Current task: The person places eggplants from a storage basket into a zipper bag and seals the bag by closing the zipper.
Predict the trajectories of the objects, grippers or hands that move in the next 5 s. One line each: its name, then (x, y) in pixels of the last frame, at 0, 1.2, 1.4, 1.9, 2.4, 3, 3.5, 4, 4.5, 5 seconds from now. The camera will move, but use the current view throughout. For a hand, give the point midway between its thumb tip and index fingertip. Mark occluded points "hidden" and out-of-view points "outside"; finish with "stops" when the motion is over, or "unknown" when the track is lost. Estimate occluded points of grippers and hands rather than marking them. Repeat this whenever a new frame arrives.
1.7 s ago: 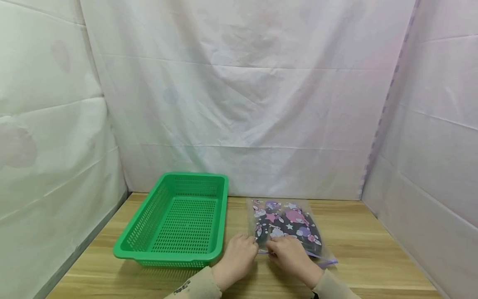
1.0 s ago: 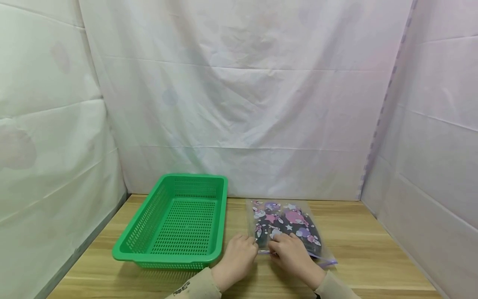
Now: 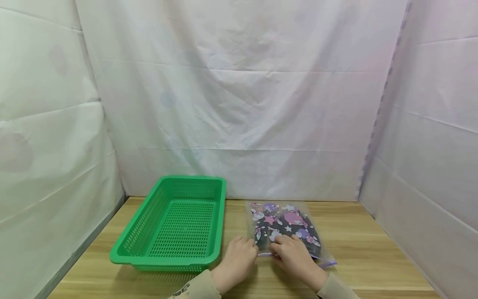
right hand: (275, 259) (277, 260) (278, 260) (281, 258) (283, 259) (284, 260) (286, 261) stops

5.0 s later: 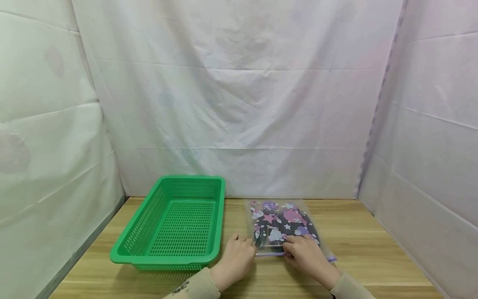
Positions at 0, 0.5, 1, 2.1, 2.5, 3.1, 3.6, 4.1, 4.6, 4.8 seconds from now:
right hand: (289, 259) (290, 259) (290, 259) (294, 259) (295, 259) (298, 260) stops

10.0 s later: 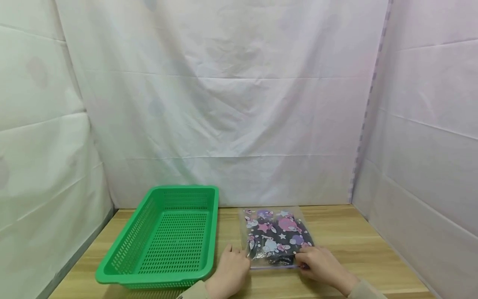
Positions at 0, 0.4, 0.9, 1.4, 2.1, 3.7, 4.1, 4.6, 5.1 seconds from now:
right hand: (301, 272) (303, 272) (304, 272) (305, 272) (308, 272) (313, 272) (315, 272) (318, 271) (323, 270)

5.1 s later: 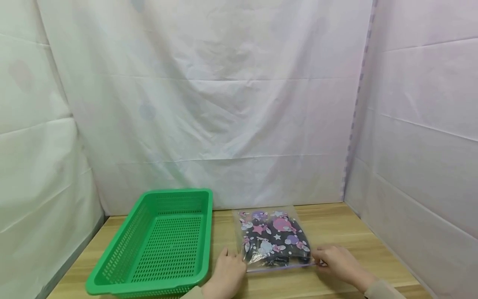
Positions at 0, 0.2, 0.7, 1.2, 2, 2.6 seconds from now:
right hand: (318, 269) (320, 269) (320, 270) (323, 269) (316, 265) (306, 252)

